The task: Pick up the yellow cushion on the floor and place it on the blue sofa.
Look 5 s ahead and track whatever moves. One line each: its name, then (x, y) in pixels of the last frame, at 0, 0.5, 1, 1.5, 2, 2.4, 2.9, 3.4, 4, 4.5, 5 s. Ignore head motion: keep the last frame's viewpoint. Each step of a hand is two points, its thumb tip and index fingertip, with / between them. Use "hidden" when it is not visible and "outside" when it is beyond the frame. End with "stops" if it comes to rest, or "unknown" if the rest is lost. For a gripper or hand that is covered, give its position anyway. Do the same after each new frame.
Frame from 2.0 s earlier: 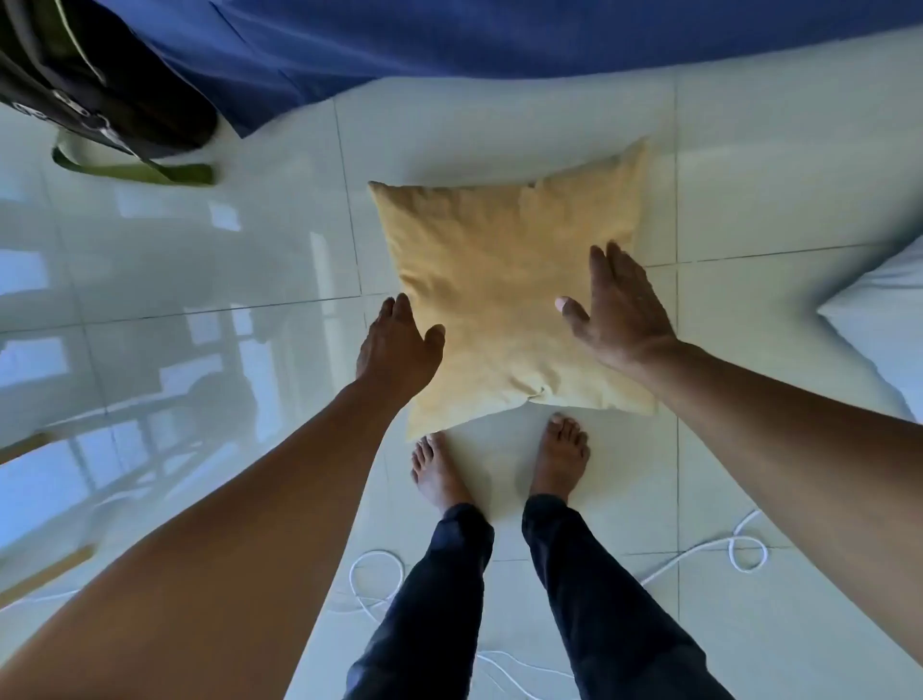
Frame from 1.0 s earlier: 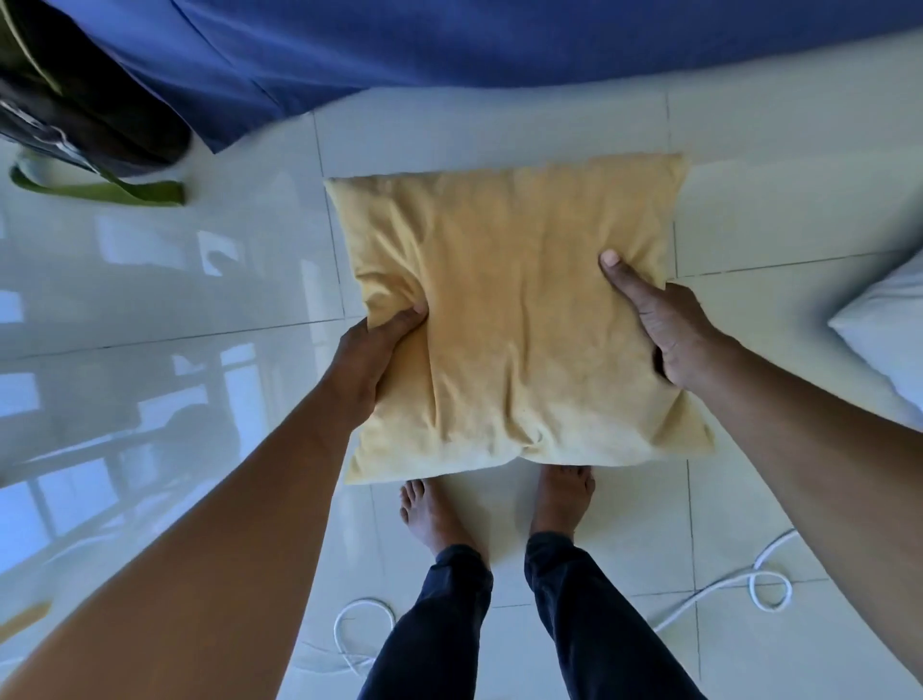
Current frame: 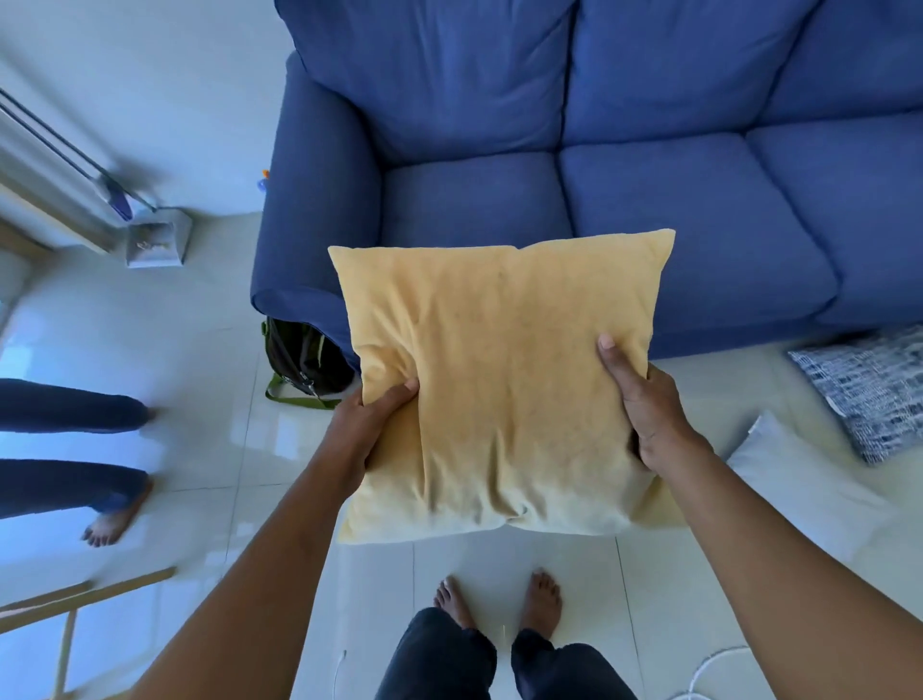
yellow cushion: (505, 387) (479, 282) (430, 165) (440, 97) (459, 86) (459, 99) (457, 103) (456, 111) (451, 95) stops
left hand: (418, 385)/(408, 383) (362, 270)/(375, 277) (330, 166)/(332, 155) (351, 97)/(350, 94) (388, 80)/(387, 83) (396, 96)/(392, 93) (384, 77)/(380, 77) (388, 70)/(378, 85) (386, 47)/(381, 64) (494, 37)/(483, 22) (681, 95)/(684, 63)
right hand: (599, 342)/(589, 357) (571, 213)/(566, 229) (500, 76)/(517, 105) (513, 3)/(528, 30) (514, 14)/(526, 33) (504, 48)/(516, 57) (501, 38)/(518, 51) (508, 35)/(518, 49) (513, 28)/(534, 48) (565, 48)/(605, 43) (740, 132)/(803, 131)

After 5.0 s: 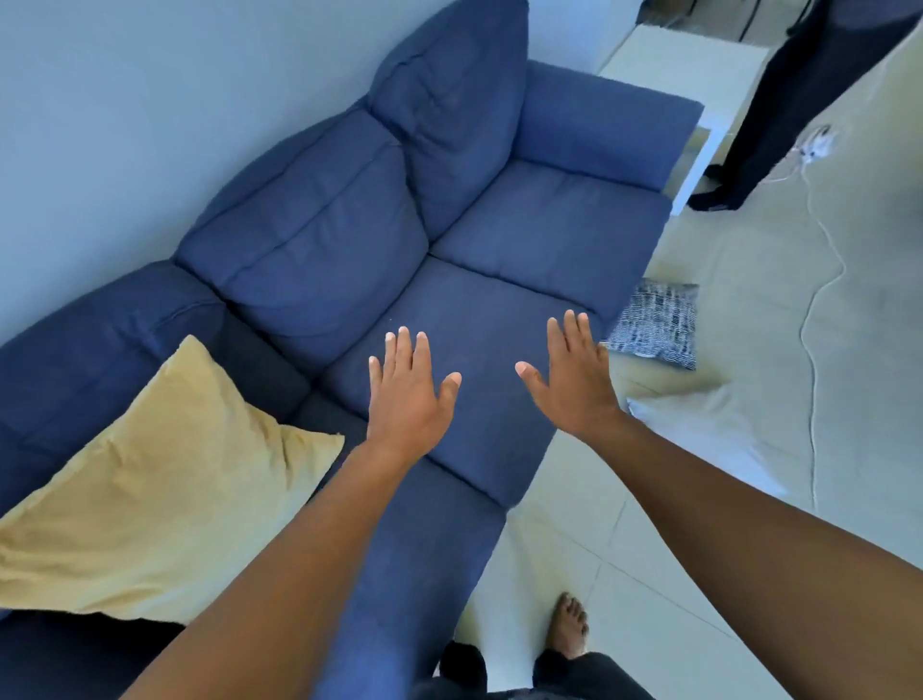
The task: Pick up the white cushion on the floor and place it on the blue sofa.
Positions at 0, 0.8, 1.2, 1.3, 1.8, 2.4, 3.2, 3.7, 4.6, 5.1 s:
white cushion: (707, 436) (707, 436) (707, 436) (707, 436) (707, 436) (707, 436) (704, 441) (762, 362) (629, 260) (517, 267)
left hand: (450, 372)/(414, 334) (751, 334)/(730, 290) (783, 305)/(767, 270) (789, 311)/(775, 278) (781, 339)/(764, 317) (719, 390)/(705, 377) (717, 391)/(707, 393) (773, 293)/(763, 296) (616, 193)/(606, 204) (492, 217)/(488, 226)
right hand: (524, 360)/(558, 319) (827, 362)/(880, 347) (867, 354)/(921, 356) (877, 361)/outside (850, 384)/(885, 397) (755, 442)/(773, 462) (769, 424)/(760, 455) (866, 321)/(858, 343) (715, 171)/(719, 182) (565, 174)/(572, 176)

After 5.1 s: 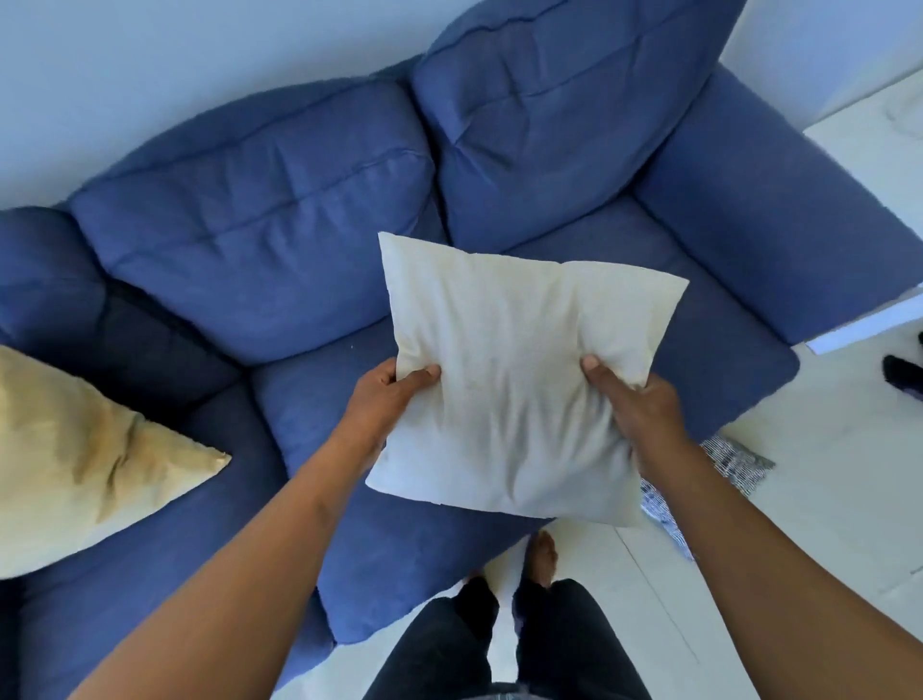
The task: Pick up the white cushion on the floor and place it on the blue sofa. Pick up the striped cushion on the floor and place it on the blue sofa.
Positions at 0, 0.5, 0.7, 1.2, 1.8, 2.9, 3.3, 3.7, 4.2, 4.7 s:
white cushion: (516, 378) (407, 350) (371, 308) (357, 297) (358, 303) (345, 319) stops
left hand: (435, 370)/(433, 370) (341, 384)/(324, 369) (319, 364)/(293, 347) (311, 351)/(286, 341) (296, 334)/(283, 332) (588, 359)/(561, 308) (789, 482)/(761, 417) (870, 522)/(847, 458) (789, 477)/(768, 446) (692, 457)/(673, 441)
right hand: (585, 362)/(595, 368) (443, 310)/(451, 299) (417, 295)/(422, 270) (390, 308)/(411, 288) (396, 289)/(406, 282) (669, 374)/(713, 343) (876, 526)/outside outside (852, 515)/(881, 524) (737, 495)/(749, 503)

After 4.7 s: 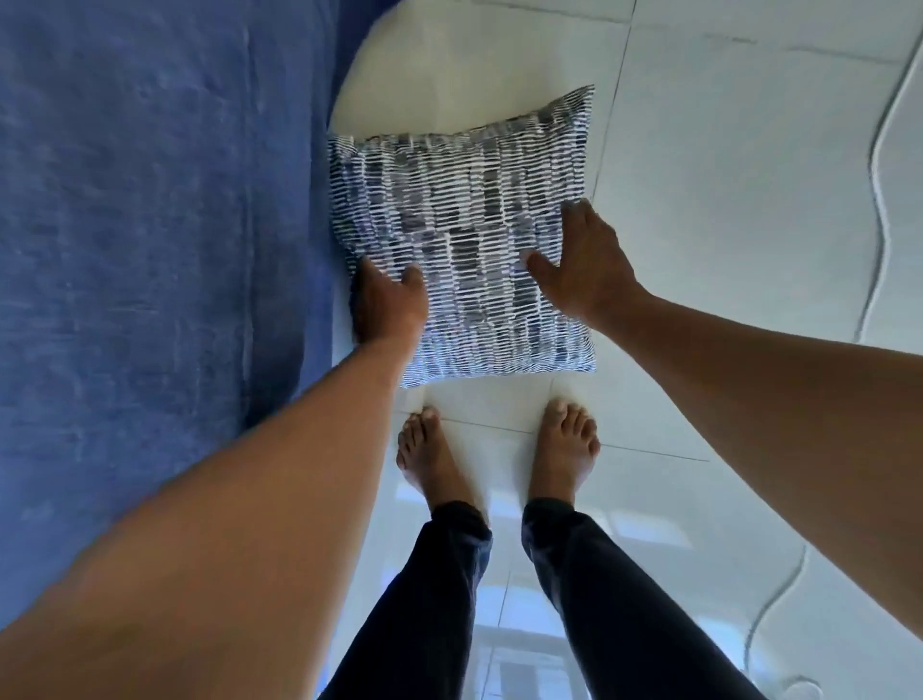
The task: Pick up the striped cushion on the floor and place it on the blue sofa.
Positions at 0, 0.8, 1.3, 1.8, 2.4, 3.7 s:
black and white striped cushion: (464, 245) (653, 218) hidden hidden hidden hidden
left hand: (410, 265)/(373, 259) (506, 195)/(514, 240) unknown
right hand: (524, 254)/(567, 222) (806, 113)/(784, 136) unknown

